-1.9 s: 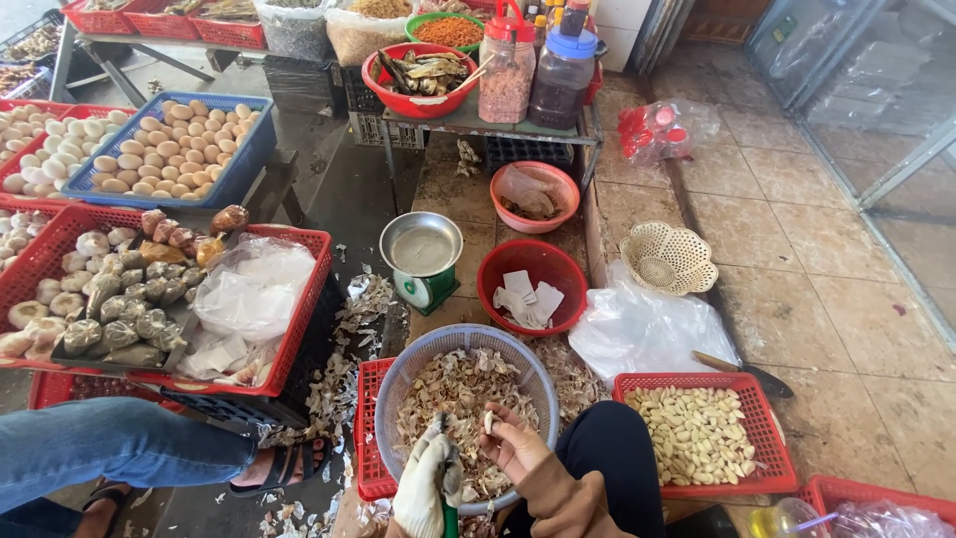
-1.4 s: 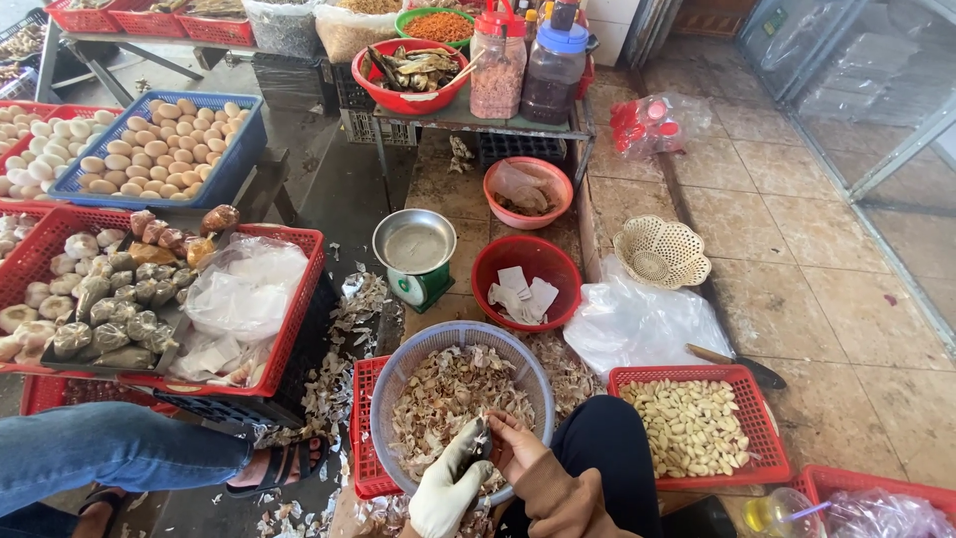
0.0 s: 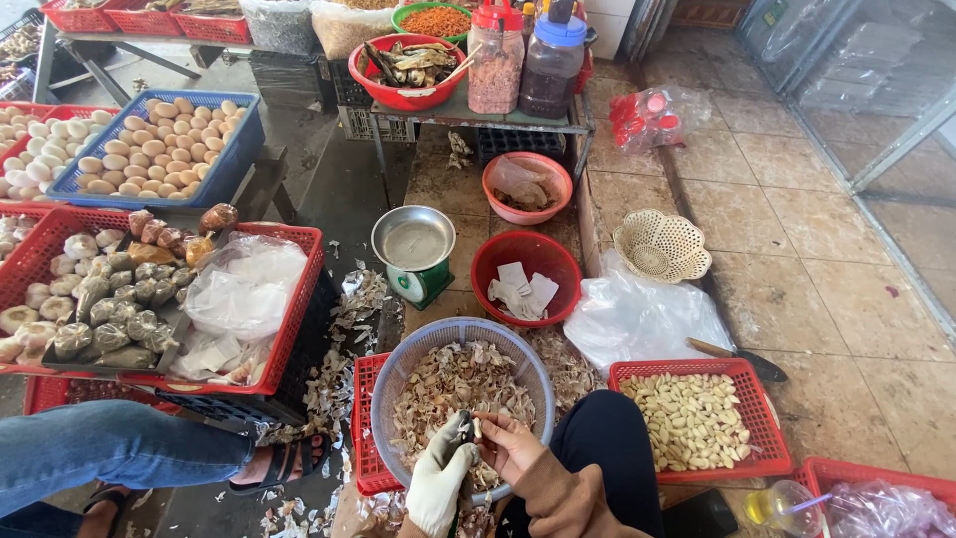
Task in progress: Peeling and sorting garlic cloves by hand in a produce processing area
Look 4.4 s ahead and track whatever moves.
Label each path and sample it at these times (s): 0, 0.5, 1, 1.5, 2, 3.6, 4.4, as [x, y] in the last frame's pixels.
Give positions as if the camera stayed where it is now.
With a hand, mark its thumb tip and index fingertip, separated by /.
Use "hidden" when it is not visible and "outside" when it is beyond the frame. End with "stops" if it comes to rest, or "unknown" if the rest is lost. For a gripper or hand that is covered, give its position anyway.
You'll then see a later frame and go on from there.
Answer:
green-handled knife: [462, 475] [460, 483] [443, 475] [425, 480] [425, 475] [437, 467] [453, 464]
left hand: [470, 453]/[464, 418] [465, 448]/[459, 414] [439, 440]/[424, 406] [416, 439]/[400, 413] [417, 437]/[407, 412] [438, 441]/[424, 409] [457, 452]/[452, 411]
right hand: [486, 424]/[476, 415] [490, 439]/[481, 416] [551, 414]/[546, 393] [460, 443]/[458, 418] [485, 421]/[474, 410] [823, 469]/[809, 449] [480, 421]/[469, 403]

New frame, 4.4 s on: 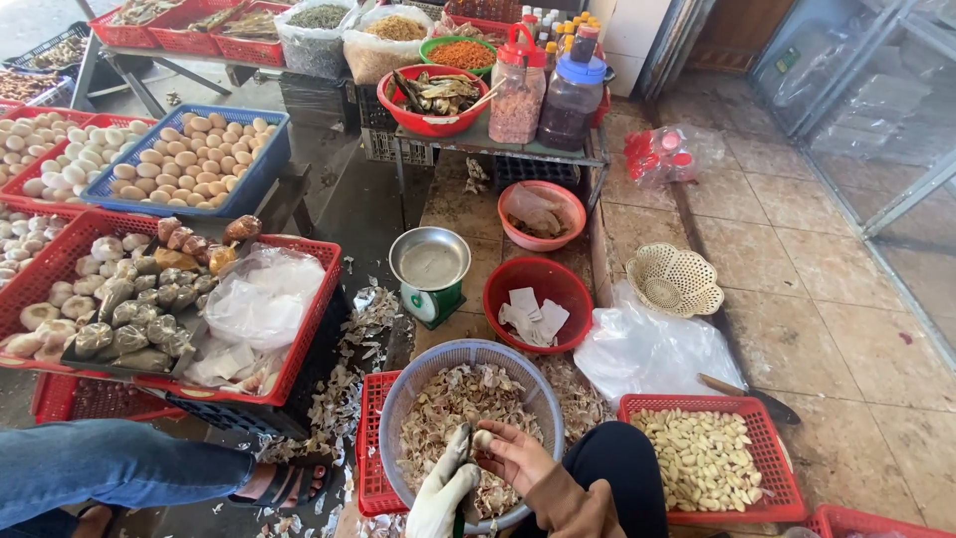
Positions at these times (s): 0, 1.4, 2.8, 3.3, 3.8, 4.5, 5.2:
green-handled knife: [465, 486] [466, 494] [469, 489] [476, 480] [462, 505] [470, 477] [464, 503]
left hand: [469, 474]/[465, 431] [471, 462]/[463, 431] [484, 482]/[478, 436] [489, 476]/[476, 433] [467, 460]/[478, 445] [480, 474]/[474, 439] [476, 470]/[478, 437]

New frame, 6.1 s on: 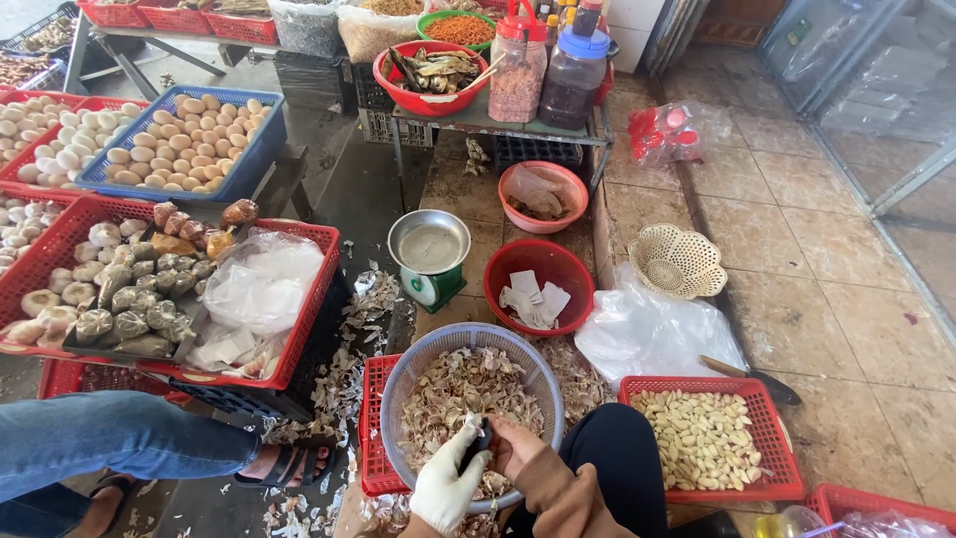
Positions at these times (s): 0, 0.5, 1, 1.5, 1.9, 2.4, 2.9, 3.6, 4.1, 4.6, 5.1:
green-handled knife: [472, 460] [469, 476] [474, 467] [444, 468] [462, 478] [449, 477] [443, 485] [470, 484] [470, 468] [470, 477] [439, 469]
left hand: [479, 461]/[474, 423] [479, 459]/[469, 416] [485, 468]/[483, 424] [453, 441]/[445, 413] [469, 447]/[467, 421] [449, 435]/[444, 410] [440, 445]/[436, 418] [482, 468]/[475, 427] [479, 471]/[475, 428] [473, 467]/[480, 439] [448, 445]/[433, 409]
right hand: [493, 420]/[481, 417] [490, 421]/[479, 407] [493, 422]/[487, 410] [489, 434]/[482, 414] [493, 435]/[486, 410] [531, 418]/[529, 396] [492, 407]/[500, 404] [490, 435]/[486, 427] [491, 431]/[487, 433] [489, 429]/[479, 433] [487, 435]/[476, 417]

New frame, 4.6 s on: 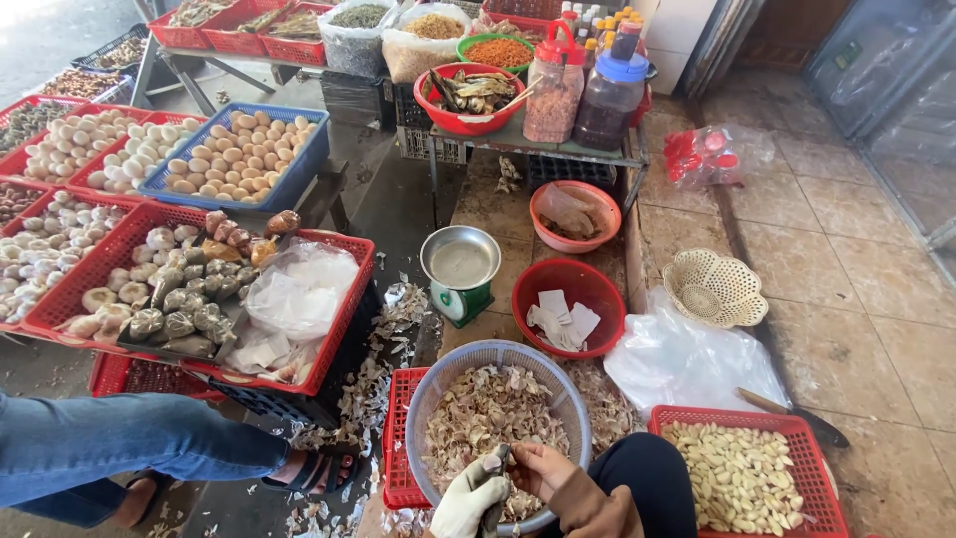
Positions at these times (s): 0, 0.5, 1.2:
green-handled knife: [496, 496] [466, 485] [481, 495]
left hand: [500, 487]/[507, 459] [476, 462]/[463, 424] [491, 467]/[479, 440]

